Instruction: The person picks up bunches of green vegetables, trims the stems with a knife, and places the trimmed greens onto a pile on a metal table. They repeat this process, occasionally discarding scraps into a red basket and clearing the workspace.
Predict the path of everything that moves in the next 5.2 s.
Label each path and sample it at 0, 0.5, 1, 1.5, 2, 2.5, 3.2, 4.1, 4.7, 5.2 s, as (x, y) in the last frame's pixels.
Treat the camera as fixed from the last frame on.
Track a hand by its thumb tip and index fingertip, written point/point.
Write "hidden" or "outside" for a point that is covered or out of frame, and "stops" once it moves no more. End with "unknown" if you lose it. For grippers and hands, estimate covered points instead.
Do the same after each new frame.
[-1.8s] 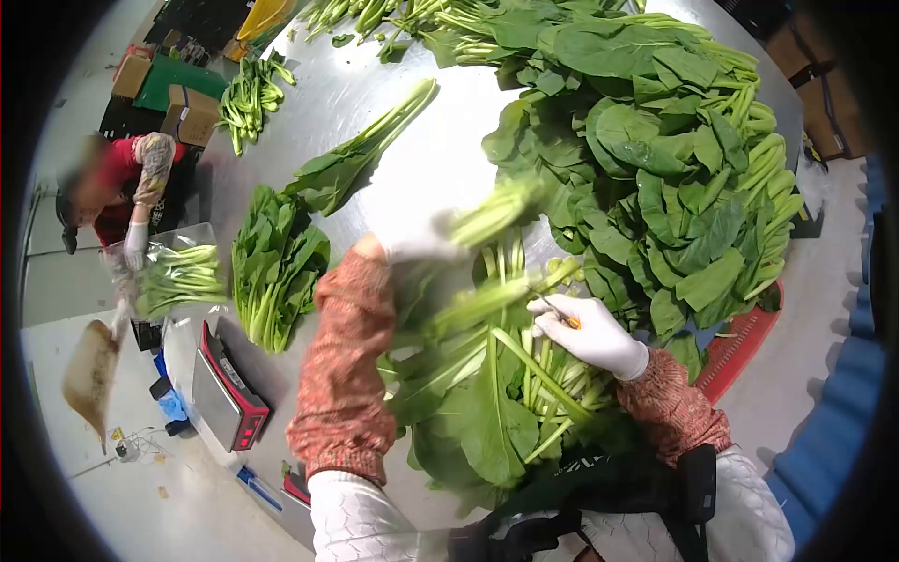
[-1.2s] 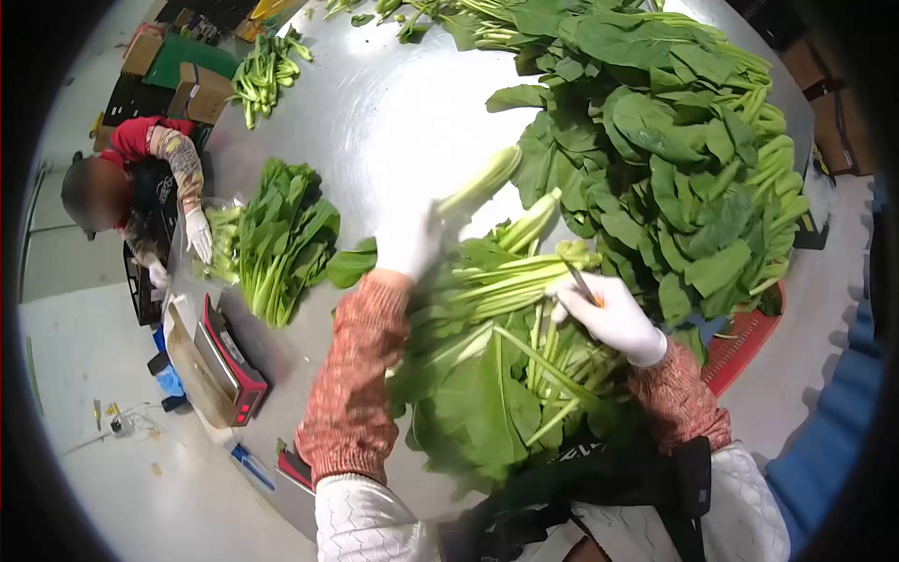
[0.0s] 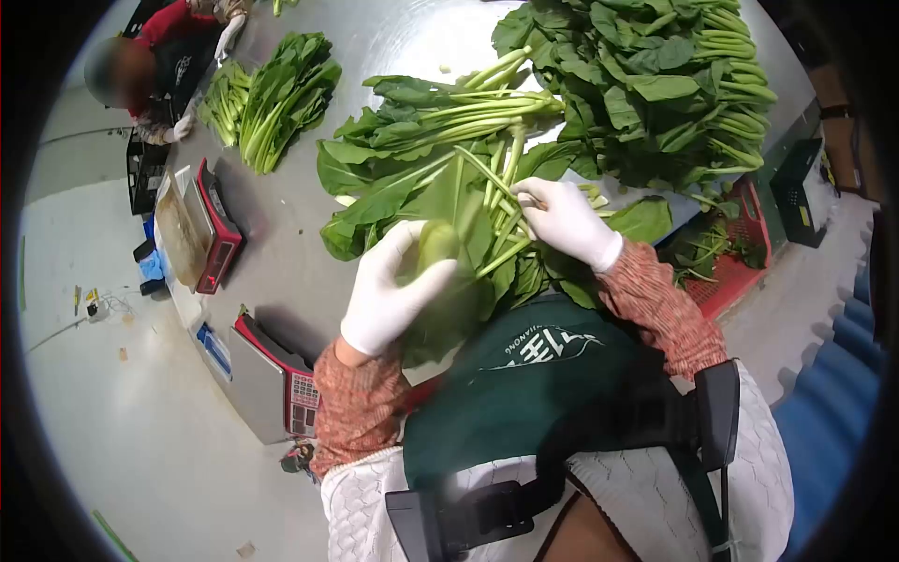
small knife with orange handle: (525, 200) (513, 195) (496, 227) (524, 96) (586, 135) (576, 164) (539, 187) (562, 179) (536, 211) (529, 211)
bunch of leafy green stalks: (437, 256) (451, 238) (446, 251) (362, 250) (421, 255) (412, 232) (430, 228) (398, 257) (396, 229) (404, 222)
left hand: (450, 263)/(442, 230) (463, 246)/(449, 208) (450, 245)/(448, 220) (387, 242)/(375, 217) (420, 252)/(436, 219) (468, 218)/(469, 171) (431, 223)/(436, 187) (439, 235)/(450, 196) (492, 254)/(476, 216) (486, 241)/(477, 209)
right hand: (520, 200)/(508, 184) (480, 216)/(488, 215) (492, 245)/(490, 230) (535, 111)/(544, 94) (542, 134)/(545, 129) (530, 169)/(531, 169) (512, 188)/(505, 188) (512, 191)/(500, 180) (494, 245)/(490, 235) (502, 198)/(498, 222)

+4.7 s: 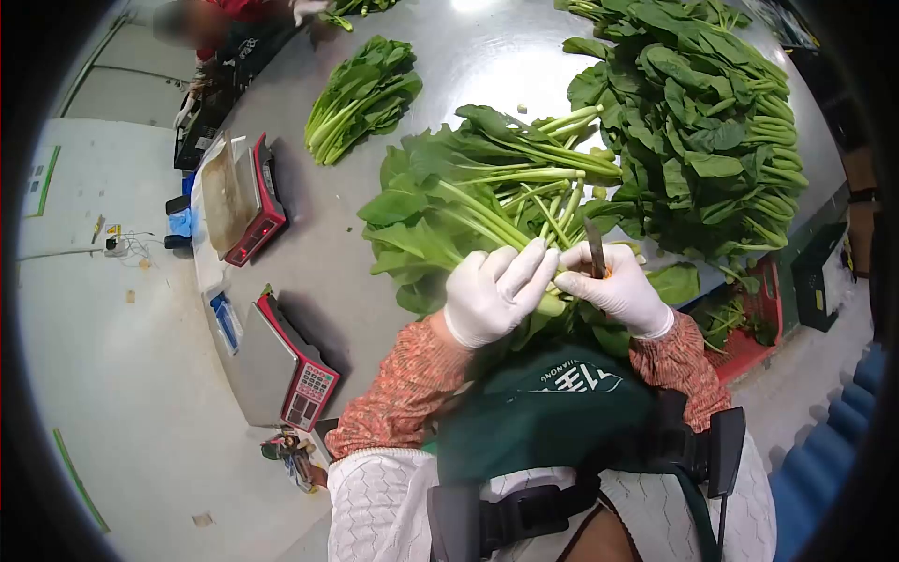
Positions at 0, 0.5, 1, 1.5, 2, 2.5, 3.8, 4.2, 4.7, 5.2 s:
small knife with orange handle: (597, 256) (590, 255) (603, 260) (578, 177) (604, 211) (577, 258) (590, 156) (628, 184) (587, 210) (572, 124)
bunch of leafy green stalks: (471, 246) (479, 241) (448, 262) (390, 252) (470, 243) (509, 271) (438, 252) (436, 258) (366, 251) (371, 244)
loose bunch of leafy greens: (531, 140) (531, 140) (531, 140) (531, 140) (531, 140) (531, 140) (531, 140) (522, 136) (489, 250) (484, 249)
left hand: (554, 286)/(550, 250) (550, 274)/(551, 244) (460, 261)/(467, 245) (389, 247)/(389, 229) (508, 260)/(535, 227) (524, 274)/(530, 252) (458, 259)/(449, 242) (464, 266)/(455, 246) (396, 255)/(387, 230) (394, 249)/(385, 226)
right hand: (558, 278)/(553, 270) (570, 240)/(561, 260) (562, 266)/(577, 255) (570, 186)/(571, 181) (572, 230)/(574, 245) (573, 257)/(562, 235) (606, 175)/(607, 159) (600, 188)/(599, 189) (572, 223)/(569, 204) (578, 143)/(579, 121)

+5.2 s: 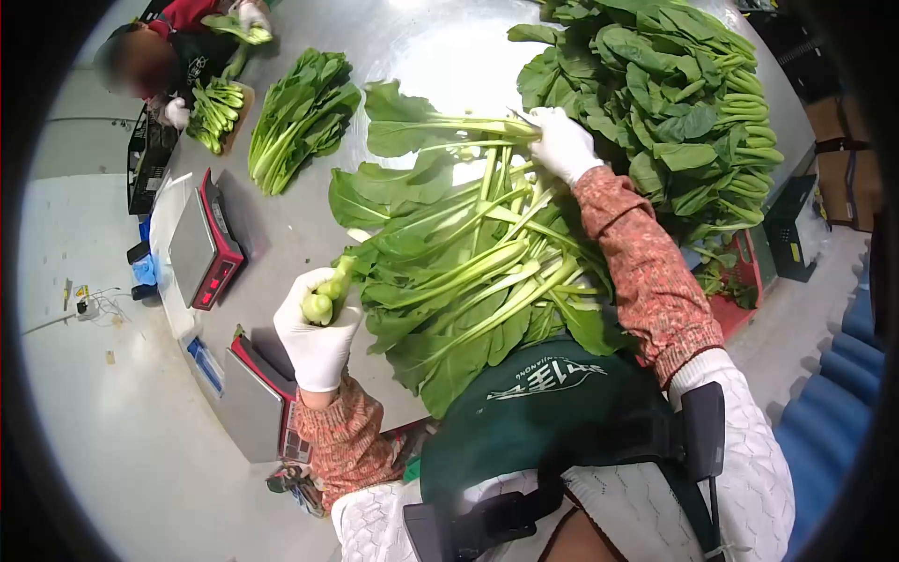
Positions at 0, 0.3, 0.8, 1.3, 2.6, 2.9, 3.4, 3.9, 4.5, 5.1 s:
small knife with orange handle: (525, 121) (525, 125) (571, 230) (551, 229) (502, 307) (588, 214) (598, 239) (564, 247) (533, 205) (582, 234)
bunch of leafy green stalks: (326, 298) (336, 306) (477, 303) (468, 334) (441, 310) (281, 276) (310, 189) (319, 137) (285, 103) (285, 103)
heap of loose leaves and stem scraps: (478, 281) (478, 281) (478, 281) (478, 281) (478, 281) (478, 281) (478, 281) (478, 281) (478, 281) (475, 312)
left hand: (350, 298)/(336, 276) (361, 303)/(347, 282) (483, 317)/(485, 301) (478, 347)/(479, 331) (445, 309)/(440, 266) (188, 273)/(176, 249) (235, 227)/(243, 212) (273, 169)/(307, 174) (265, 113)/(288, 116) (436, 375)/(413, 291)
right hand: (533, 141)/(532, 117) (520, 139)/(520, 124) (523, 260)/(497, 231) (551, 232)/(535, 210) (510, 310)/(517, 292) (559, 229)/(557, 203) (581, 244)/(582, 218) (545, 253)/(548, 225) (522, 212)/(520, 187) (480, 280)/(469, 214)

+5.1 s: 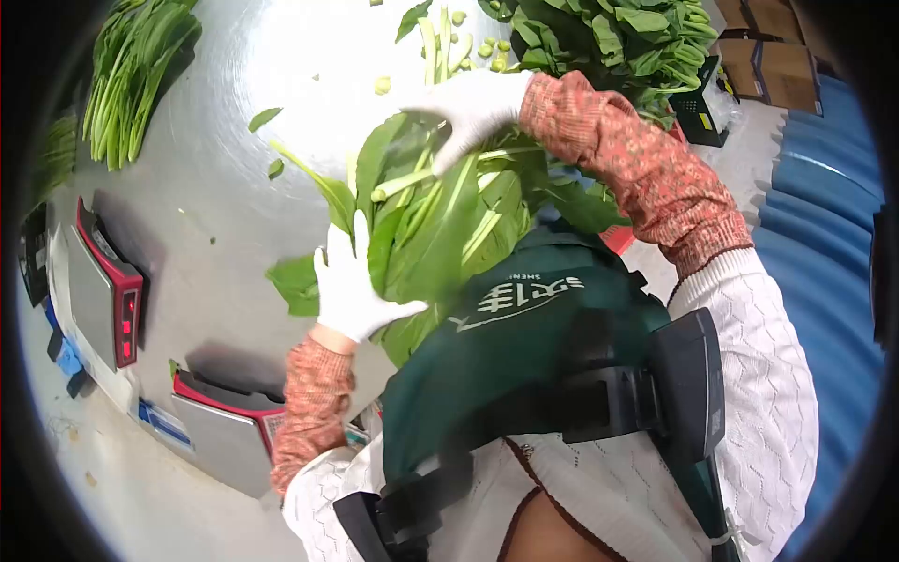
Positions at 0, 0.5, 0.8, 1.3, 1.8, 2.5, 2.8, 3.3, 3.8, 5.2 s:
small knife with orange handle: (546, 97) (580, 118) (678, 151) (667, 181) (646, 222) (646, 277) (655, 268) (675, 250) (733, 141) (695, 39)
heap of loose leaves and stem scraps: (435, 218) (479, 219) (564, 195) (637, 175) (620, 192) stops
left hand: (419, 307)/(357, 215) (468, 272)/(427, 235) (555, 233)/(559, 191) (667, 221)/(672, 190) (368, 134)/(297, 181) (506, 79)/(504, 61) (594, 144)/(584, 119) (711, 167)/(723, 143) (638, 65)/outside (570, 90)/(576, 15)
right hand: (442, 172)/(402, 103) (520, 193)/(489, 143) (623, 181)/(611, 138) (665, 190)/(668, 180) (641, 225)/(641, 216) (639, 275)/(636, 271) (651, 267)/(649, 262) (673, 250)/(671, 243) (733, 127)/(725, 119) (688, 35)/(676, 37)

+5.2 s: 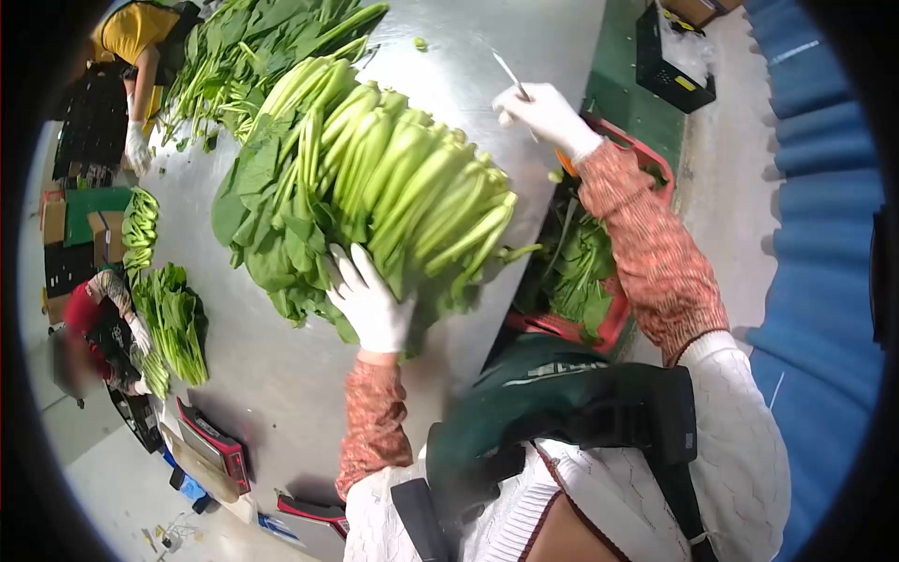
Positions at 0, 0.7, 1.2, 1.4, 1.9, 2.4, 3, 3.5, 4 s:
small knife with orange handle: (520, 91) (598, 308) (640, 283) (668, 266) (598, 231) (529, 203) (620, 271) (654, 331) (600, 335)
bunch of thick-stemmed greens: hidden (496, 346) (601, 336) (587, 317) (476, 361) (442, 376) (579, 328) (567, 323) (541, 340)
left hand: (410, 285)/(350, 245) (560, 349)/(554, 337) (627, 342)/(629, 334) (503, 271)/(536, 248) (462, 320)/(472, 314) (445, 337)/(422, 317) (586, 325)/(591, 307) (573, 322)/(578, 304) (559, 349)/(563, 323)
right hand: (504, 100)/(499, 111) (556, 331)/(562, 326) (644, 291)/(640, 269) (657, 268)/(648, 256) (579, 233)/(566, 215) (472, 219)/(477, 217) (623, 278)/(619, 255) (629, 333)/(639, 325) (573, 346)/(578, 330)

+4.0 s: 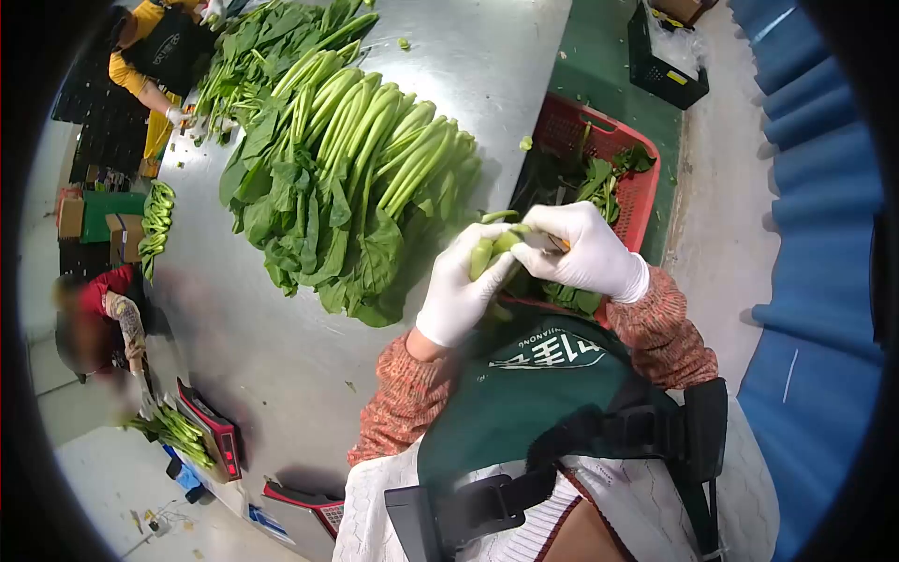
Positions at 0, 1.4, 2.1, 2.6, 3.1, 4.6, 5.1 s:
small knife with orange handle: (548, 242) (543, 157) (637, 212) (632, 200) (567, 239) (498, 111) (594, 199)
bunch of thick-stemmed greens: (489, 253) (477, 201) (568, 215) (537, 253) (524, 247) (407, 252) (551, 211)
left hand: (510, 264)/(510, 234) (484, 207)/(468, 169) (579, 229)/(577, 188) (547, 272)/(560, 227) (541, 262)/(544, 229) (419, 243)/(390, 186) (565, 222)/(552, 185)
right hand: (519, 253)/(525, 237) (556, 170)/(531, 133) (606, 220)/(606, 181) (611, 262)/(567, 192) (574, 260)/(572, 233) (475, 124)/(473, 130) (612, 200)/(599, 158)

